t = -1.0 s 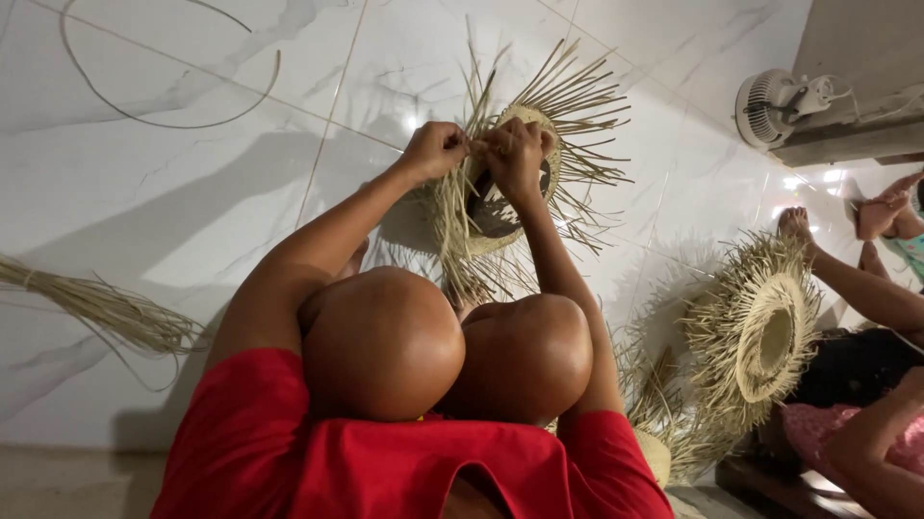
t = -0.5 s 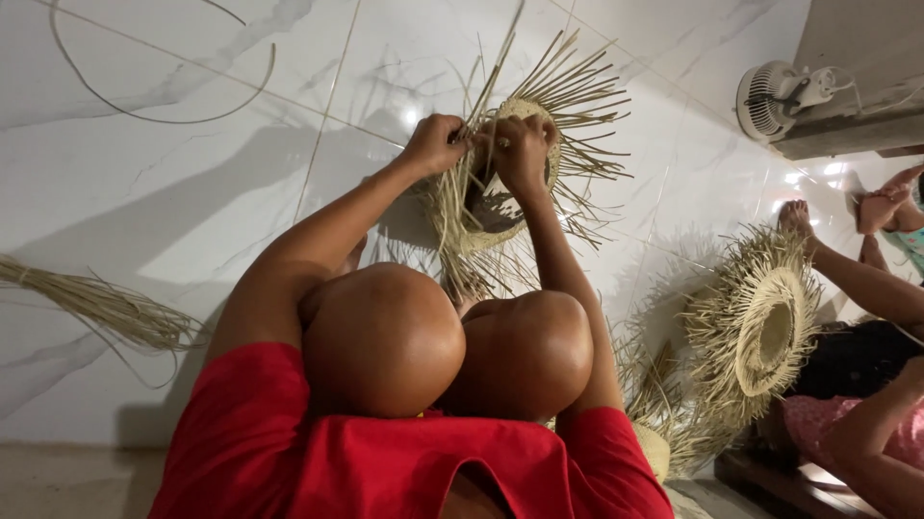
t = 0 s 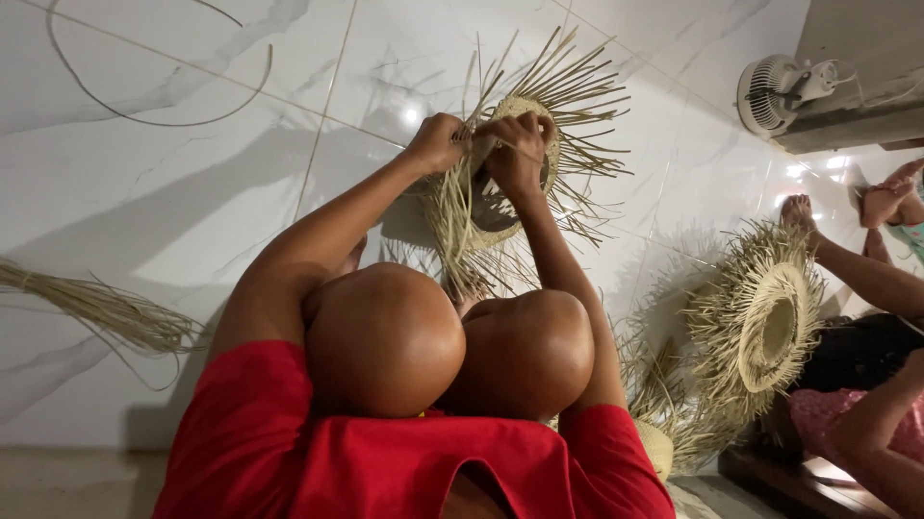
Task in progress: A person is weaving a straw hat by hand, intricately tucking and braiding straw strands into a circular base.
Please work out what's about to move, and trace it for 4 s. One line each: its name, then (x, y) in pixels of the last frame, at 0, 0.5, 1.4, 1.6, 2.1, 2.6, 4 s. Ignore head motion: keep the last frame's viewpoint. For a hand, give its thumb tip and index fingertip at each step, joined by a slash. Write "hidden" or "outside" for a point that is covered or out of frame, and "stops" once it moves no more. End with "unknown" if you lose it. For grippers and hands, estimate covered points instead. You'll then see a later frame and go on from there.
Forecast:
left hand: (470, 141)/(453, 150) (475, 141)/(466, 144) (481, 145)/(477, 146) (488, 146)/(476, 147) (482, 149)/(468, 148) (483, 146)/(472, 147) (447, 146)/(446, 138)
right hand: (477, 135)/(483, 133) (478, 136)/(486, 133) (487, 129)/(493, 136) (496, 126)/(500, 131) (489, 161)/(489, 156) (493, 144)/(491, 148) (473, 124)/(465, 133)

